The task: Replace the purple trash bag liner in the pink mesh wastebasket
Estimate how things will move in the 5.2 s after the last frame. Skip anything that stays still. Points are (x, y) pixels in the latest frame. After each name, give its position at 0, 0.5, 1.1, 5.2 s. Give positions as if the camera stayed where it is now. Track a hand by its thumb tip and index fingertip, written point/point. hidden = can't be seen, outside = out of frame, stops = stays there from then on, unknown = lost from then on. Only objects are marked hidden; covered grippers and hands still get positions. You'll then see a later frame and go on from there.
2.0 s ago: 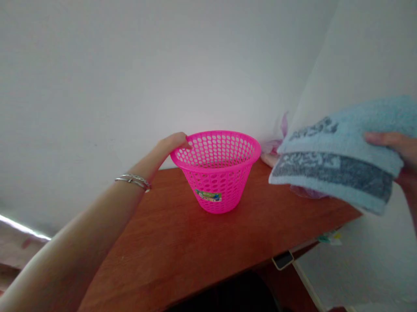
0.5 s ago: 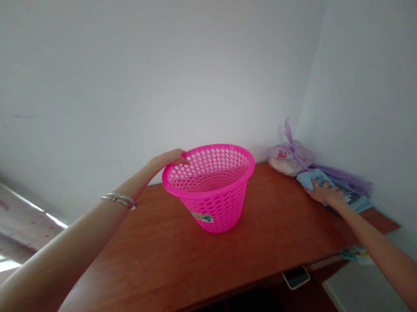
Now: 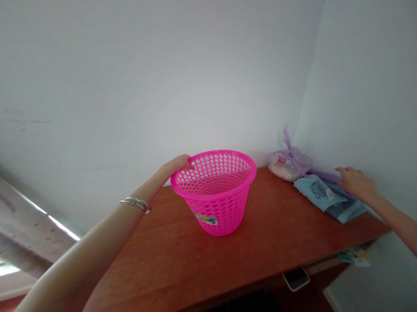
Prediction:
empty purple trash bag: (345, 194) outside hidden (206, 129)
pink mesh wastebasket: (216, 192) (212, 192) (212, 289) (212, 289)
left hand: (194, 168)/(192, 166) (196, 168)/(191, 157) unknown

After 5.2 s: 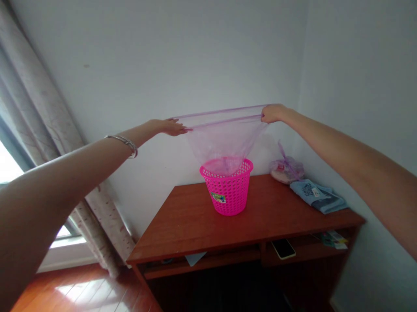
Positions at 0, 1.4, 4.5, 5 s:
empty purple trash bag: (225, 139) (230, 172) (230, 179) (227, 177)
left hand: (188, 132)/(192, 129) (193, 188)/(202, 186) (199, 177)/(206, 180) (195, 187)/(196, 180)

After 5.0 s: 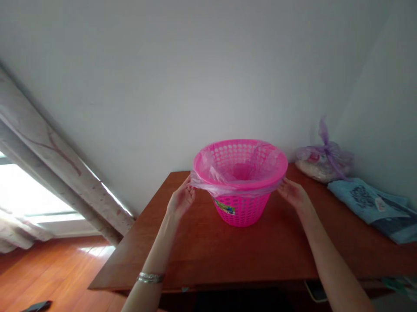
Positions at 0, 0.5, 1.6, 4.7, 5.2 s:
empty purple trash bag: (239, 172) (238, 179) (235, 180) (236, 187) (236, 188)
left hand: (189, 185)/(192, 174) (190, 188)/(197, 181) (199, 213)/(201, 209) (245, 142)/(247, 141) (213, 142)/(216, 144)

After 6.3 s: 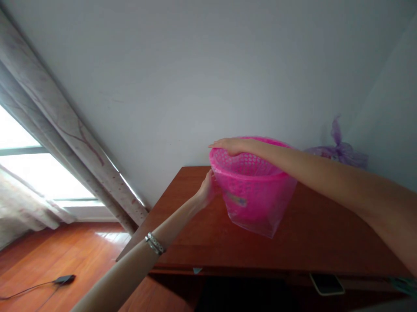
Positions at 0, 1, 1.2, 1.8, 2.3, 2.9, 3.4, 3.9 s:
empty purple trash bag: (253, 185) (252, 181) (251, 180) (252, 175) (251, 175) (255, 180) (259, 165) (259, 156)
left hand: (216, 169)/(225, 170) (232, 199)/(218, 184) (221, 202)/(222, 200) (210, 205)/(210, 198) (207, 196)/(207, 192) (213, 218)/(212, 212) (215, 188)/(221, 176) (211, 156)/(219, 149)
right hand: (229, 151)/(209, 148) (287, 182)/(284, 174) (289, 194)/(283, 197) (291, 201)/(291, 196) (293, 194)/(292, 193) (304, 218)/(303, 214) (316, 186)/(309, 172) (333, 161)/(314, 153)

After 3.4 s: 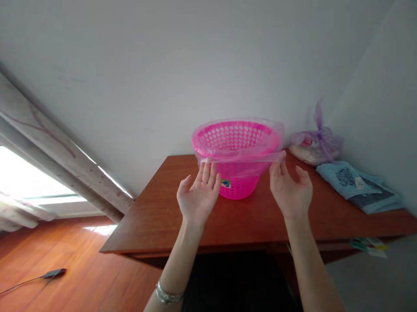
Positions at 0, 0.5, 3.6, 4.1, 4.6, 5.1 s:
empty purple trash bag: (239, 149) (237, 139) hidden (231, 135) (233, 128) (239, 103)
left hand: (194, 175)/(200, 162) (187, 140)/(197, 133) unknown
right hand: (292, 167)/(287, 154) (307, 141)/(291, 134) unknown

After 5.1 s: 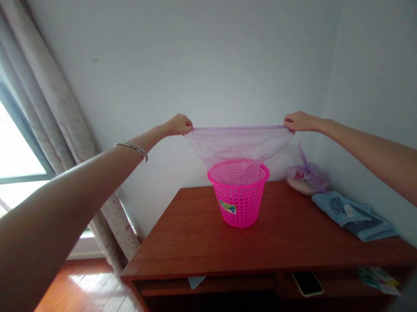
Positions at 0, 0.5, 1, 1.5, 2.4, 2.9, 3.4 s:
empty purple trash bag: (239, 150) (245, 92) (230, 100) (229, 137) (282, 227) outside (217, 304)
left hand: (192, 130)/(192, 133) (155, 29)/(154, 32) outside (150, 208)/(156, 182) (183, 286)/(186, 274) outside (140, 295)/(139, 283)
right hand: (285, 125)/(284, 128) outside/(339, 10) outside outside (350, 175)/(340, 176) outside outside/(293, 298)

